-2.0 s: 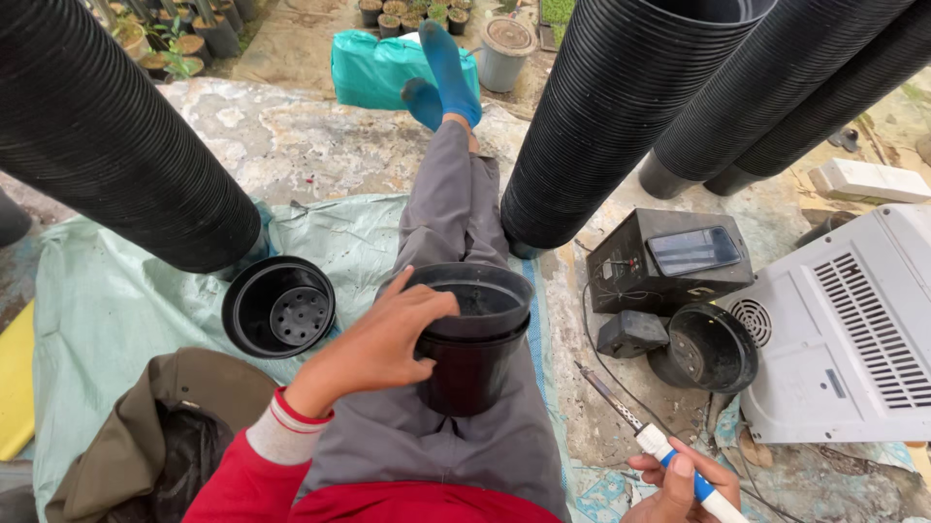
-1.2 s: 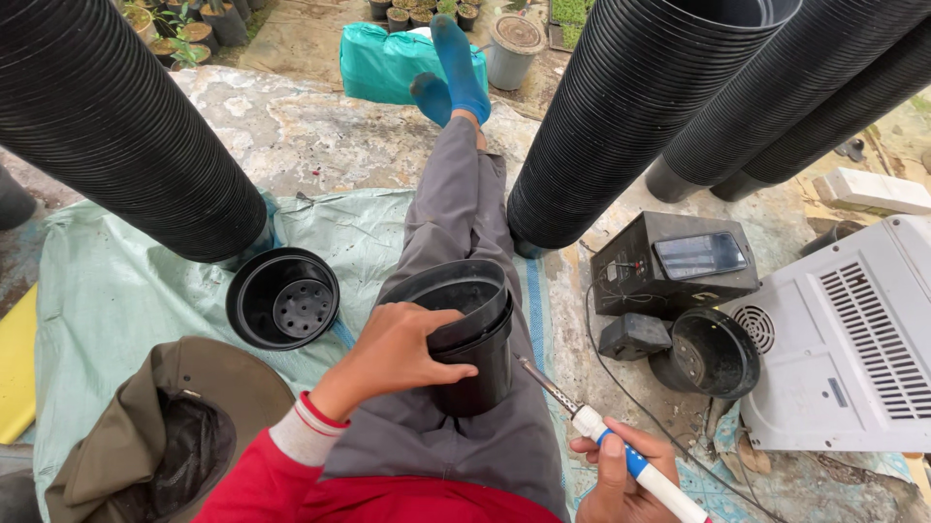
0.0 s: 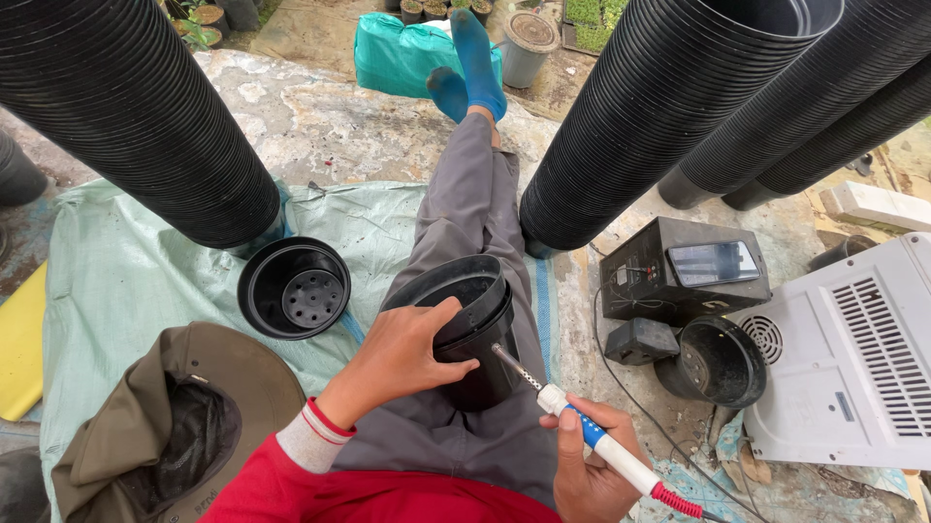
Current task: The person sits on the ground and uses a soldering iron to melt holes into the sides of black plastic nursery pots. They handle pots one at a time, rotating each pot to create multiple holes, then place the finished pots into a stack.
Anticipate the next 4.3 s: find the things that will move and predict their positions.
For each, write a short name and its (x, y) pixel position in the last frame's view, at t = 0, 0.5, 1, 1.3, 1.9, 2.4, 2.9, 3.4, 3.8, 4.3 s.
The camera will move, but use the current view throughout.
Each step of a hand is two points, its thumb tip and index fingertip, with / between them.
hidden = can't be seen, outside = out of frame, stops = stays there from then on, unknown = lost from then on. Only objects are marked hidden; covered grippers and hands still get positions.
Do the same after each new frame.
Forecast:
white and blue soldering iron: (559, 404) (557, 404) (552, 398) (550, 388) (544, 383) (538, 382) (599, 410) (620, 420) (626, 422) (618, 420)
dusty dark grey plastic pot: (452, 298) (453, 298) (452, 297) (450, 298) (447, 298) (447, 298) (450, 288) (432, 298) (387, 285) (259, 269)
black plastic nursery pot: (468, 357) (468, 357) (469, 357) (469, 356) (468, 355) (468, 355) (471, 347) (454, 344) (426, 317) (296, 292)
left hand: (472, 362)/(449, 322) (472, 363)/(447, 324) (473, 364)/(448, 324) (473, 365)/(448, 325) (470, 365)/(447, 324) (470, 365)/(444, 326) (465, 351)/(446, 307) (426, 360)/(433, 318) (393, 336)/(399, 322) (307, 323)/(292, 308)
right hand: (569, 410)/(572, 401) (567, 410)/(570, 401) (559, 405)/(567, 395) (554, 395)/(560, 384) (548, 389)/(555, 377) (540, 388)/(548, 376) (613, 420)/(621, 406) (642, 426)/(643, 421) (647, 431)/(648, 425) (637, 426)/(639, 421)

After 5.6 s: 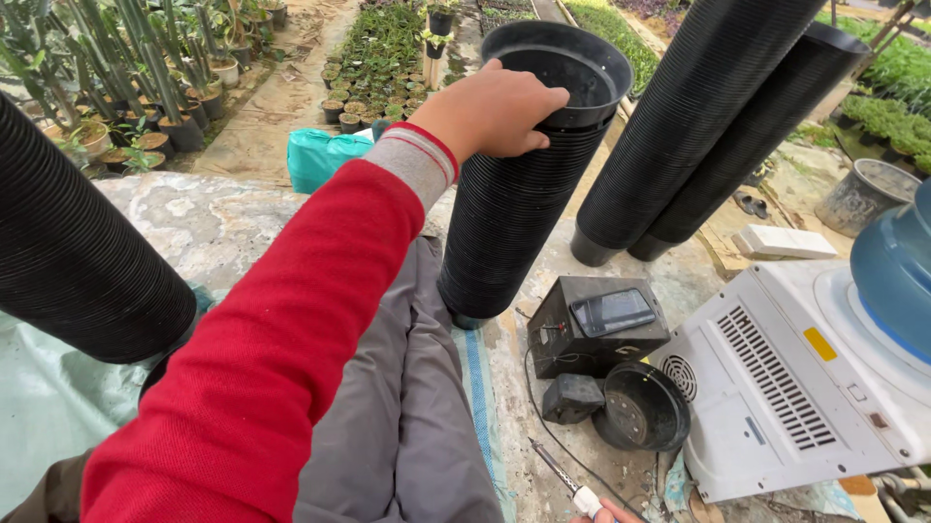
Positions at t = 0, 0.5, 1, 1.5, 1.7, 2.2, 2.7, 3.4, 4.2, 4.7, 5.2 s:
white and blue soldering iron: (586, 501) (586, 501) (586, 500) (586, 499) (539, 488) (508, 507) (442, 497) (436, 494) (406, 479) (396, 476) (407, 483)
dusty dark grey plastic pot: (559, 73) (560, 68) (472, 221) (383, 374) (350, 361) (327, 381) (329, 383) (328, 381) (322, 386) (315, 389) (314, 389)
black plastic nursery pot: (556, 128) (559, 120) (511, 89) (397, 443) (374, 428) (361, 446) (361, 453) (361, 451) (357, 456) stops
left hand: (545, 144)/(548, 111) (547, 131)/(561, 111) (472, 88)/(455, 63) (374, 459)/(368, 422) (352, 432)/(345, 387) (338, 440)/(340, 390) (339, 435)/(341, 398) (339, 434)/(341, 399) (337, 437)/(334, 410) (327, 440)/(324, 416) (327, 444)/(322, 420)

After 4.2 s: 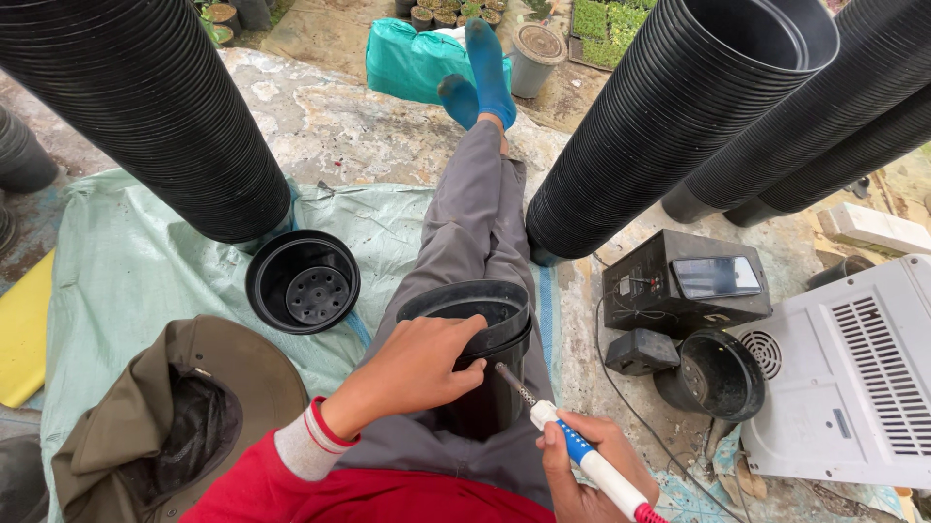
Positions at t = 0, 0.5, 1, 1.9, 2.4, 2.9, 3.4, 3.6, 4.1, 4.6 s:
white and blue soldering iron: (548, 418) (540, 414) (537, 419) (699, 461) (583, 341) (581, 354) (575, 358) (570, 353) (638, 436) (571, 466)
dusty dark grey plastic pot: (468, 311) (462, 313) (460, 312) (494, 320) (521, 332) (504, 334) (499, 332) (496, 328) (486, 320) (482, 324)
black plastic nursery pot: (477, 381) (471, 383) (469, 384) (489, 390) (508, 382) (470, 378) (470, 383) (472, 381) (484, 389) (482, 395)
left hand: (482, 364)/(477, 336) (474, 366)/(468, 341) (472, 369)/(466, 344) (498, 371)/(503, 335) (525, 395)/(551, 349) (530, 428)/(552, 376) (537, 429)/(541, 367) (529, 414)/(527, 361) (490, 373)/(455, 325) (490, 379)/(451, 337)
right hand: (552, 425)/(560, 416) (545, 420)/(554, 411) (542, 433)/(551, 423) (719, 460)/(707, 449) (567, 357)/(574, 349) (576, 372)/(586, 367) (570, 377)/(580, 374) (562, 369)/(576, 363) (652, 464)/(656, 448) (592, 482)/(602, 474)

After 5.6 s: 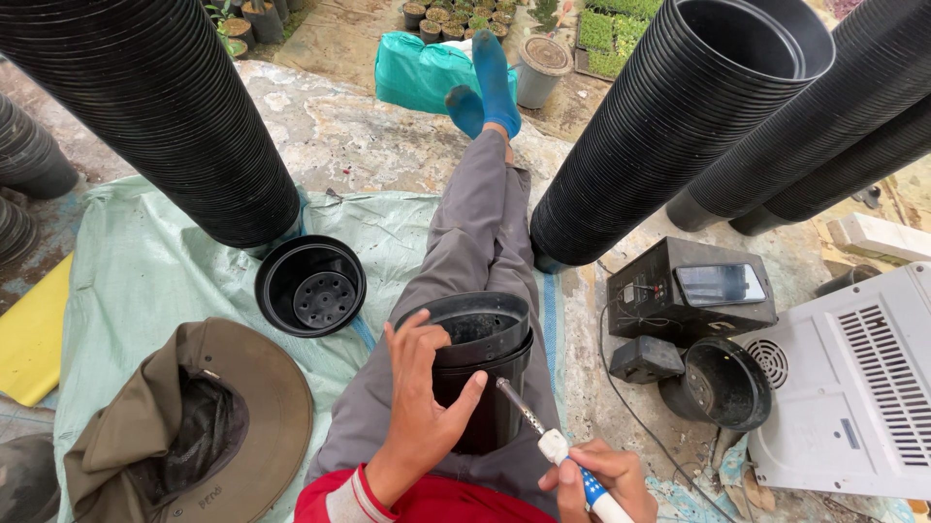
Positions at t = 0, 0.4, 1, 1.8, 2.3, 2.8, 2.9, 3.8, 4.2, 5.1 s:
white and blue soldering iron: (557, 449) (550, 431) (540, 425) (639, 463) (665, 455) (665, 435) (629, 384) (576, 368) (568, 370) (565, 372)
dusty dark grey plastic pot: (465, 325) (464, 326) (460, 327) (463, 316) (496, 308) (522, 341) (530, 352) (515, 345) (512, 338) (506, 338)
black plastic nursery pot: (473, 394) (471, 395) (468, 396) (469, 383) (487, 373) (492, 401) (494, 405) (484, 383) (478, 383) (475, 384)
left hand: (480, 373)/(452, 341) (471, 368)/(452, 344) (468, 372)/(449, 348) (450, 358)/(429, 334) (506, 366)/(491, 299) (498, 404)/(506, 347) (494, 418)/(513, 363) (503, 421)/(467, 329) (525, 444)/(543, 376) (527, 439)/(539, 375)
right hand: (567, 461)/(577, 454) (559, 439)/(569, 441) (548, 434)/(562, 434) (663, 473)/(645, 478) (687, 464)/(669, 466) (677, 454)/(670, 430) (620, 418)/(626, 397) (576, 388)/(576, 372) (565, 392)/(564, 375) (559, 395)/(559, 378)

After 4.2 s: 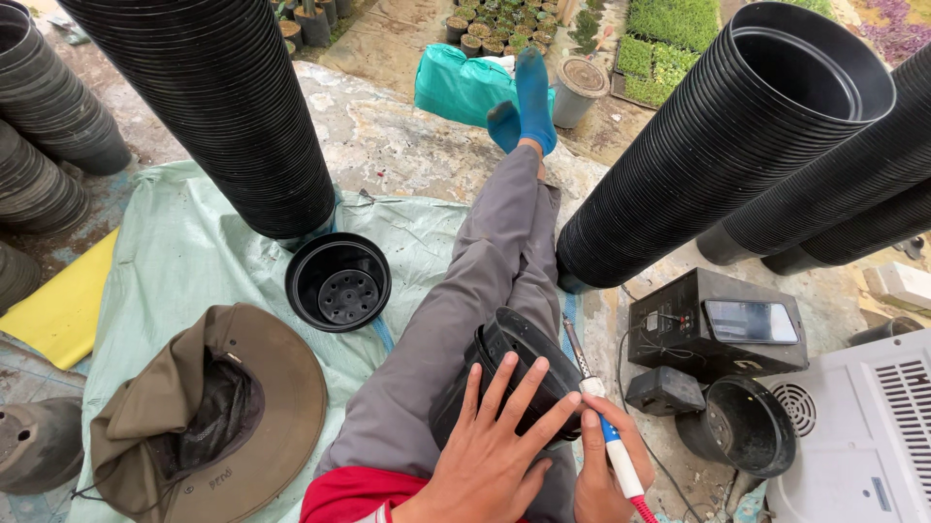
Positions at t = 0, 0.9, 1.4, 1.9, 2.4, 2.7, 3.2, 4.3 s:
white and blue soldering iron: (595, 392) (592, 393) (648, 414) (651, 475) (613, 479) (603, 484) (591, 479) (603, 428)
dusty dark grey plastic pot: (541, 353) (536, 353) (536, 343) (516, 331) (512, 333) (512, 333) (507, 334) (505, 330)
left hand: (547, 462)/(573, 395) (550, 457)/(570, 394) (537, 418)/(520, 346) (524, 395)/(484, 330) (522, 388)/(469, 330) (523, 386)/(467, 331) (519, 386)/(465, 330) (503, 373)/(468, 335)
right hand: (590, 414)/(590, 397) (583, 417)/(585, 399) (635, 437)/(643, 419) (655, 493)/(650, 469) (626, 502)/(634, 493) (621, 505)/(624, 491) (609, 502)/(623, 490) (613, 436)/(618, 434)

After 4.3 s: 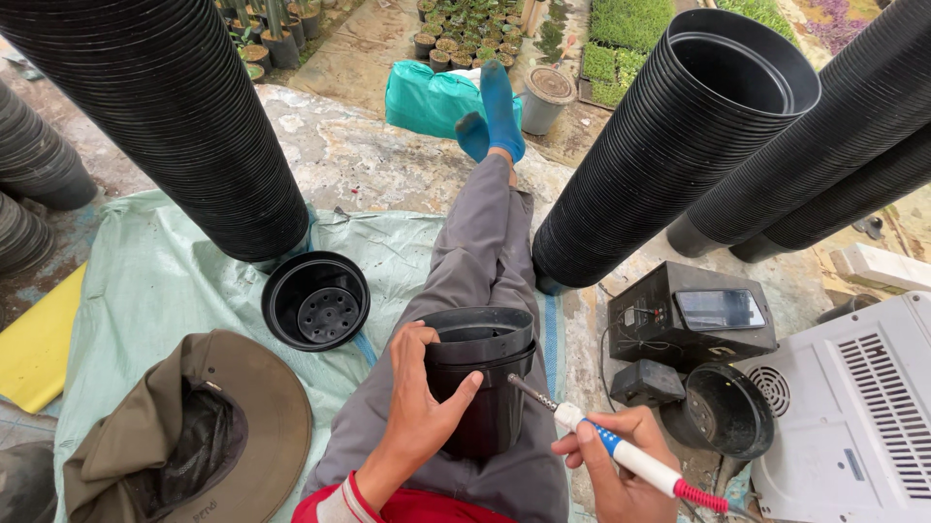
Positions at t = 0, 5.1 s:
dusty dark grey plastic pot: (474, 333) (549, 211)
black plastic nursery pot: (479, 398) (365, 329)
black plastic nursery pot: (742, 65) (544, 296)
left hand: (475, 375)/(439, 340) (523, 252)/(517, 223)

